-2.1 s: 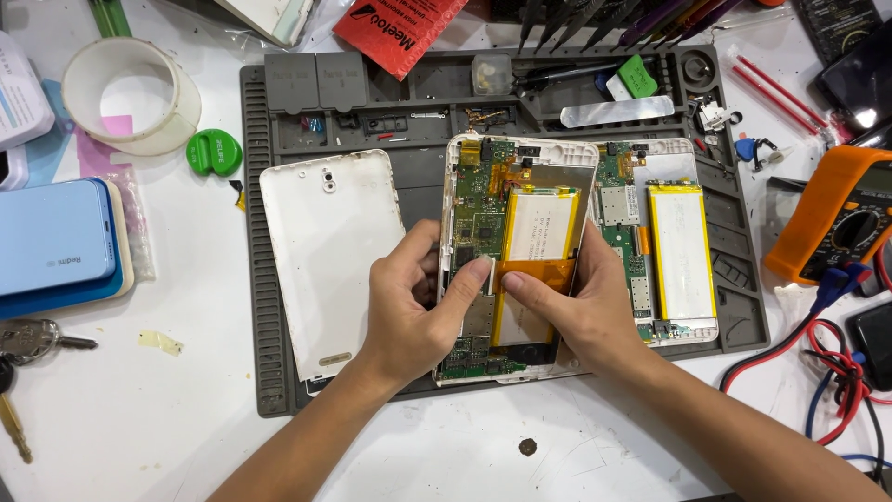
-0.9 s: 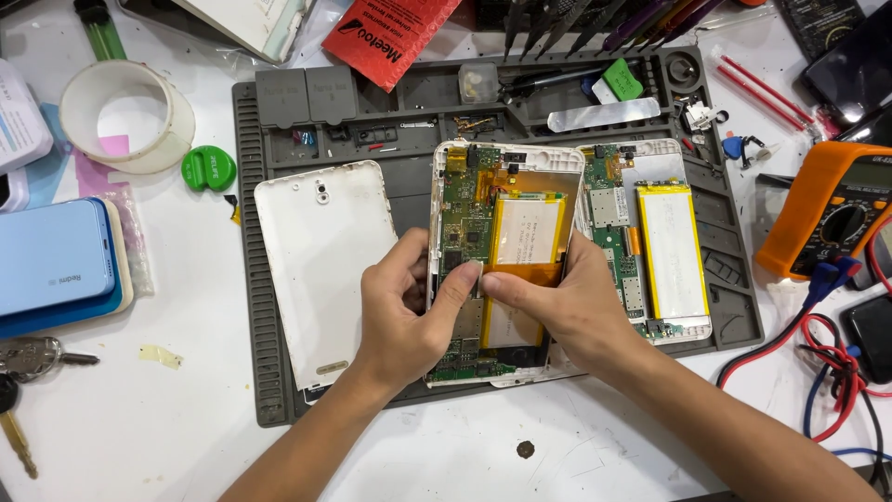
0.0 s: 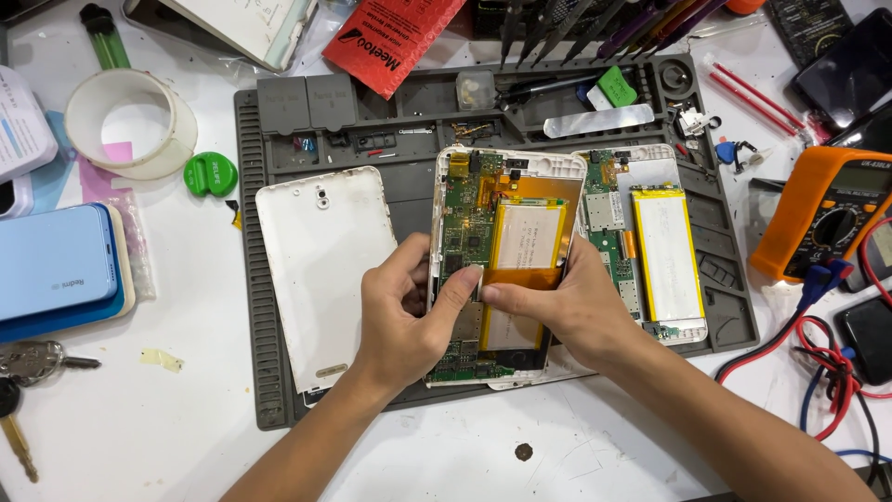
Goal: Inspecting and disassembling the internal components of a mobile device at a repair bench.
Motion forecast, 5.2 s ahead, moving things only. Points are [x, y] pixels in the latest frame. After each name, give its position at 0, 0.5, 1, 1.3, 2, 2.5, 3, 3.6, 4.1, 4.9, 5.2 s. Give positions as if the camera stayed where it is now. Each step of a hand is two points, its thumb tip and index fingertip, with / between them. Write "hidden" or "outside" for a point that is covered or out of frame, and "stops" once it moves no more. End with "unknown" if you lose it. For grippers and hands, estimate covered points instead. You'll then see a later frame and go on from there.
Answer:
left hand: [479, 269]/[469, 268] [482, 266]/[469, 271] [486, 267]/[472, 269] [479, 271]/[468, 270] [480, 268]/[473, 258] [473, 265]/[473, 253] [475, 264]/[471, 256] [470, 266]/[471, 238] [485, 270]/[481, 231] [489, 268]/[476, 215] [485, 268]/[476, 217]
right hand: [479, 299]/[492, 255] [495, 281]/[505, 253] [499, 288]/[508, 256] [483, 287]/[498, 247] [511, 313]/[509, 254] [570, 302]/[517, 251] [557, 287]/[517, 237] [541, 283]/[513, 243] [537, 278]/[511, 239] stops

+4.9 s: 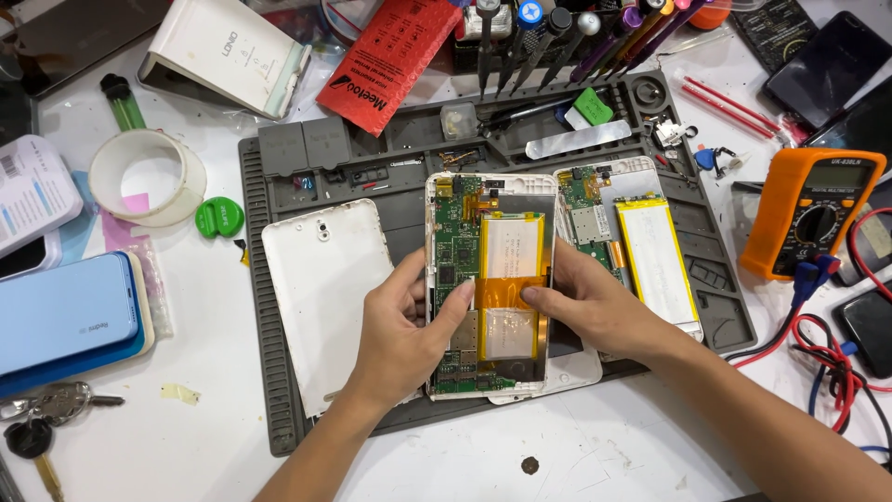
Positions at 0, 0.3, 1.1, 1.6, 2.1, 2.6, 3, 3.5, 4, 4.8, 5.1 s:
open tablet with orange ribbon over battery: [491, 284] [489, 285] [489, 286] [489, 287] [488, 288] [486, 288] [483, 286] [482, 287] [484, 289] [441, 266] [445, 264]
left hand: [474, 286]/[461, 237] [471, 286]/[462, 239] [466, 287]/[463, 246] [472, 286]/[467, 254] [469, 283]/[464, 256] [466, 281]/[464, 248] [460, 278]/[457, 245] [455, 278]/[455, 247] [459, 274]/[454, 243] [388, 255]/[410, 253] [374, 256]/[385, 295]
right hand: [525, 289]/[498, 252] [527, 290]/[501, 252] [523, 292]/[499, 250] [525, 293]/[501, 249] [525, 294]/[501, 251] [520, 290]/[490, 245] [526, 297]/[503, 240] [539, 326]/[499, 243] [544, 325]/[510, 234] [522, 339]/[476, 269] [512, 330]/[478, 265]

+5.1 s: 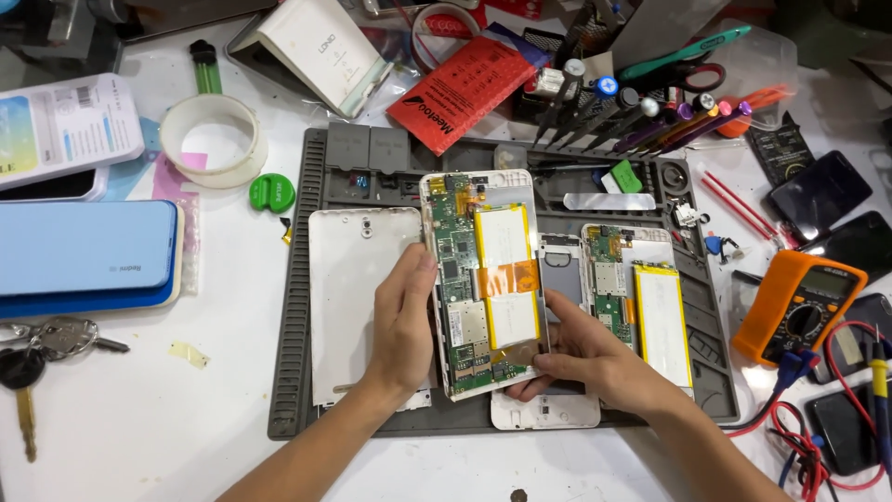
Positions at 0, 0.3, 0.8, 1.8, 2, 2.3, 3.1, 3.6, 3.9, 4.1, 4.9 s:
open tablet with orange ribbon over battery: [486, 282] [488, 283] [512, 283] [522, 274] [505, 287] [438, 260] [439, 305] [433, 307] [432, 307] [434, 308] [522, 319]
left hand: [429, 259]/[429, 298] [432, 257]/[436, 295] [464, 262]/[475, 307] [468, 281]/[480, 253] [451, 276]/[459, 256] [388, 240]/[403, 242] [402, 298]/[406, 291] [395, 300]/[402, 293] [395, 297]/[401, 292] [398, 299]/[403, 291] [394, 268]/[333, 221]
right hand: [533, 358]/[509, 291] [532, 356]/[510, 295] [548, 343]/[519, 291] [545, 337]/[520, 298] [559, 358]/[525, 298] [664, 277]/[643, 215] [621, 256]/[611, 242] [613, 264]/[598, 251] [611, 263]/[594, 252] [614, 261]/[597, 251] [553, 332]/[541, 299]

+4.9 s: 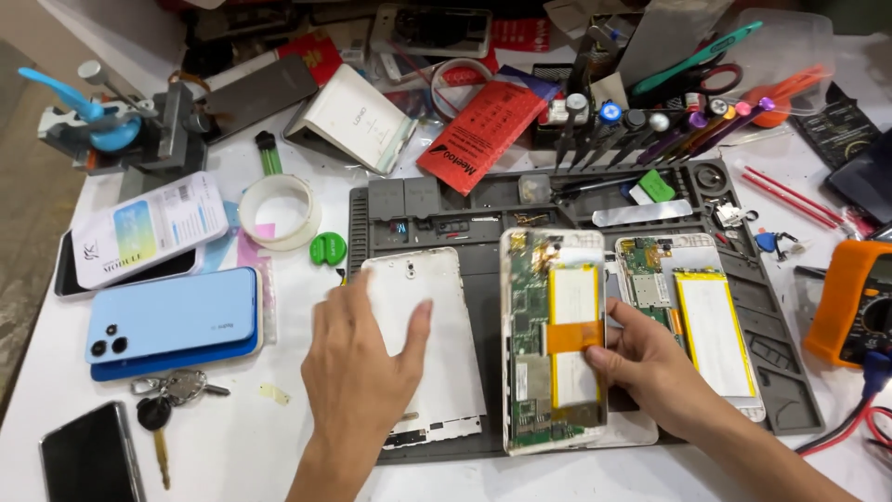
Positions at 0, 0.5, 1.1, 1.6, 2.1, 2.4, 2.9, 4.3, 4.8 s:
open tablet with orange ribbon over battery: [555, 340] [689, 231] [671, 244] [649, 270] [655, 258] [571, 335] [532, 358] [516, 338] [495, 332]
open tablet with silver backplate: [686, 325] [686, 325] [686, 325] [686, 325] [686, 325] [686, 325] [686, 325] [667, 323] [647, 330]
loose yellow-edged battery: [716, 335] [716, 335] [716, 335] [716, 335] [716, 335] [716, 335] [716, 335] [688, 329] [670, 336]
white tablet back cover: [422, 339] [434, 341] [348, 346] [286, 350] stops
white tablet midframe with dark panel: [627, 423] [627, 423] [627, 423] [627, 423] [510, 337] [395, 352] [385, 348] stops
left hand: [423, 306]/[367, 270] [485, 343]/[400, 277] [403, 347]/[312, 285] [487, 339]/[468, 323] [464, 313]/[443, 321] [340, 329]/[332, 339] [511, 362]/[493, 337] [596, 425]/[507, 323] [565, 396]/[468, 312]
right hand: [586, 350]/[573, 318] [721, 269]/[712, 224] [711, 267]/[707, 227] [692, 294]/[676, 247] [701, 278]/[685, 239] [610, 344]/[586, 295] [567, 370]/[565, 324] [675, 302]/[717, 262] [654, 311]/[683, 271]

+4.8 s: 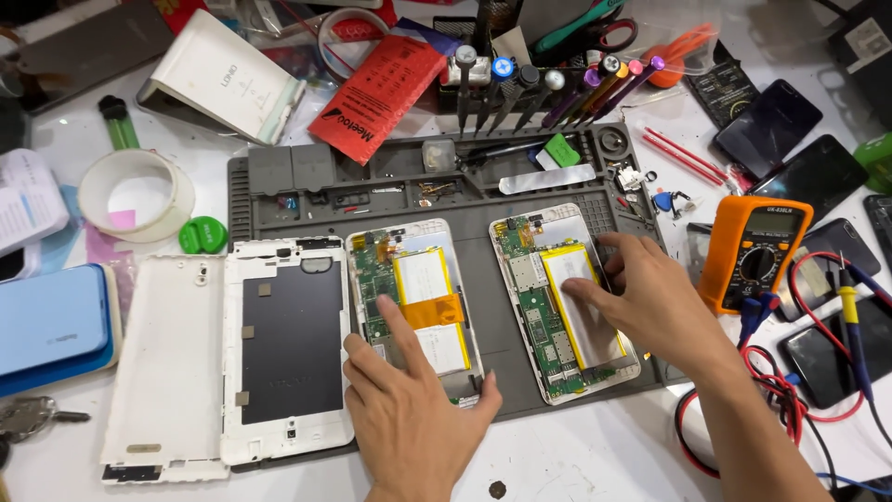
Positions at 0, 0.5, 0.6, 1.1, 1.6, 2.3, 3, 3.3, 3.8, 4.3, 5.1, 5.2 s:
open tablet with orange ribbon over battery: [415, 318] [432, 324] [437, 323] [437, 325] [432, 316] stops
open tablet with silver backplate: [563, 303] [543, 311] stops
loose yellow-edged battery: [584, 307] [564, 314] [560, 317] [561, 318] [561, 318] [561, 318] [561, 318] [561, 318] [561, 318] [556, 311] [595, 310] [594, 310]
dark precision screwdriver: hidden hidden hidden hidden hidden hidden [606, 85] [689, 150] [623, 268] [589, 320] [648, 307] [646, 308]
left hand: [489, 376]/[379, 302] [510, 391]/[409, 306] [515, 391]/[408, 305] [393, 348]/[425, 299] [524, 406]/[523, 373] [508, 391]/[509, 386] [497, 395]/[509, 381] [493, 387]/[509, 379] [498, 388]/[507, 376] [491, 383]/[504, 377] stops
right hand: [569, 283]/[597, 240] [562, 284]/[587, 227] [561, 290]/[587, 223] [575, 254]/[573, 229] [569, 254]/[573, 231] [634, 78]/[612, 46] [641, 50]/[618, 57] [659, 146]/[716, 127] [614, 275]/[635, 239] [533, 351]/[586, 327] [615, 302]/[652, 338] [613, 303]/[649, 341]

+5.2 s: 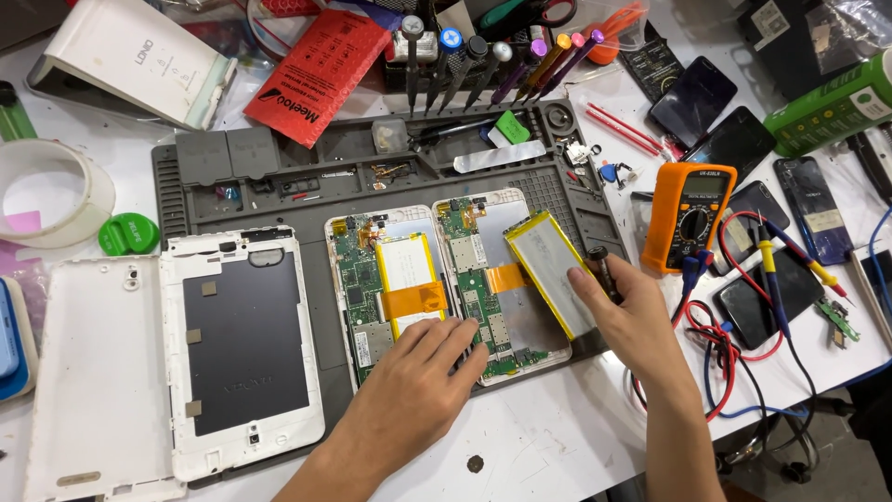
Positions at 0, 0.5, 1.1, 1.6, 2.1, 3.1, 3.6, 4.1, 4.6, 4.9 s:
loose yellow-edged battery: [556, 275] [560, 274] [624, 238] [578, 250] [564, 229] stops
dark precision screwdriver: [602, 271] [612, 267] [701, 233] [637, 259] [641, 262] [523, 268] [527, 254] [532, 241] [532, 241] [577, 220]
left hand: [463, 358]/[475, 353] [459, 358]/[475, 353] [461, 361]/[472, 352] [462, 360]/[473, 351] [462, 354]/[467, 356] [457, 360]/[472, 350] [456, 358]/[471, 352] [457, 357]/[473, 349] [484, 337]/[487, 313] [493, 292]/[489, 263]
right hand: [571, 269]/[606, 302] [582, 268]/[627, 298] [660, 232]/[663, 245] [599, 260]/[602, 269] [612, 264]/[639, 224] [493, 298]/[479, 223] [518, 270]/[497, 224] [520, 269]/[508, 200] [526, 246]/[507, 215] [566, 220]/[550, 194]

